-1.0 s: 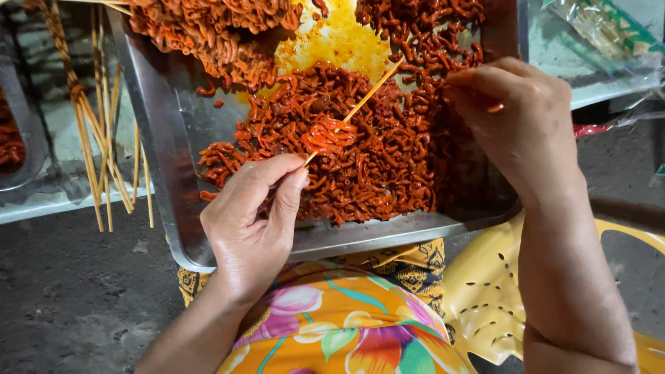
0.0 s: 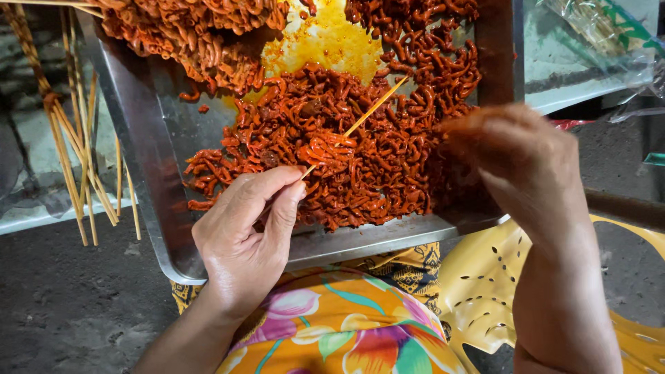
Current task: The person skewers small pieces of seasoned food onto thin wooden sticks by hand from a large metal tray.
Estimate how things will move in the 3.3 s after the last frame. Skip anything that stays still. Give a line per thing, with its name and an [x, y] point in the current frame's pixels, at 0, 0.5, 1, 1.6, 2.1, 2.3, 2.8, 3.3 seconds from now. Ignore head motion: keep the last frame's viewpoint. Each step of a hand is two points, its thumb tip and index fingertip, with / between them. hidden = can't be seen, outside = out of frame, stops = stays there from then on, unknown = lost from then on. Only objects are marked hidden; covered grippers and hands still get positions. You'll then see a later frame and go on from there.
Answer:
wooden skewer with red seasoned food: [347, 134] [359, 141] [382, 165] [382, 165] [387, 174] [376, 165] [351, 133] [379, 142]
small strip of red seasoned food: [443, 131] [433, 116] [432, 131] [429, 136] [367, 171] [367, 166] hidden hidden
left hand: [299, 185]/[290, 172] [307, 187]/[302, 176] [329, 203]/[329, 190] [325, 201]/[328, 183] [328, 215]/[333, 192] [323, 206]/[321, 189] [304, 189]/[301, 177] [330, 188]/[326, 174]
right hand: [449, 144]/[448, 122] [443, 120]/[449, 105] [464, 123]/[448, 114] [455, 139]/[453, 126] [392, 181]/[388, 160] [400, 176]/[397, 145] [411, 52]/[414, 40] [433, 74]/[441, 55]

